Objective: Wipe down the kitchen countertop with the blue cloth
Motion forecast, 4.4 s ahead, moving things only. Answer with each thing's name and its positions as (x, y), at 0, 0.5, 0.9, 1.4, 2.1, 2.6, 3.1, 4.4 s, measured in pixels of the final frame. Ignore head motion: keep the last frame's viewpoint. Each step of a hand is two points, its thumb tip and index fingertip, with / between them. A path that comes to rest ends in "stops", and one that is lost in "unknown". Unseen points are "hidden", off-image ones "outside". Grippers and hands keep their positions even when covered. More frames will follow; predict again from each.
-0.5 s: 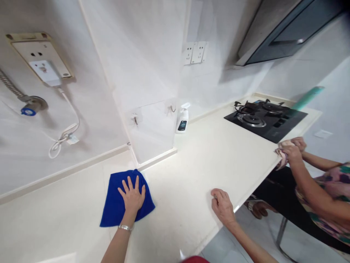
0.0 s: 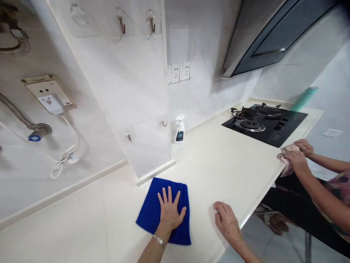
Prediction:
blue cloth: (166, 210) (181, 193) (178, 192) (174, 192) (175, 198) (173, 198) (156, 211) (173, 202)
left hand: (184, 209)/(179, 191) (192, 205)/(196, 189) (186, 198)/(191, 185) (182, 198)/(186, 184) (168, 190)/(168, 180) (163, 190)/(164, 181) (145, 203)/(147, 193) (189, 198)/(187, 184)

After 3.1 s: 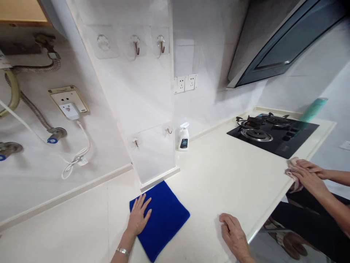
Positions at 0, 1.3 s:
blue cloth: (159, 218) (177, 210)
left hand: (149, 209)/(151, 198) (193, 207)/(191, 192)

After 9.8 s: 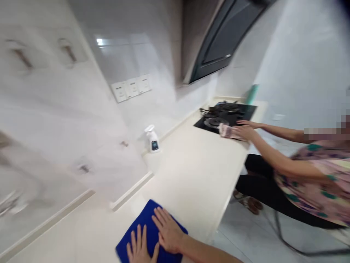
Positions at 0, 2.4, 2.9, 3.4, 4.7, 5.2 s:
blue cloth: hidden outside (88, 245) (88, 222) outside outside
right hand: (156, 238)/(151, 218) (190, 234)/(180, 219) (188, 235)/(179, 220) (187, 233)/(177, 219) (185, 232)/(177, 215) (185, 231)/(178, 216)

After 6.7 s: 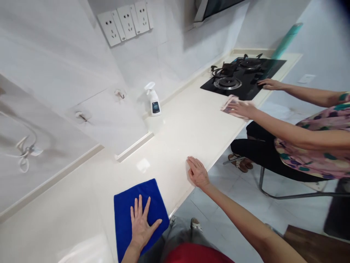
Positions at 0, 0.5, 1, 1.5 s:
blue cloth: (140, 218) (163, 187) (169, 178) (145, 177)
left hand: (157, 217)/(149, 198) (181, 187)/(173, 172) (183, 179)/(178, 165) (153, 172)/(146, 164)

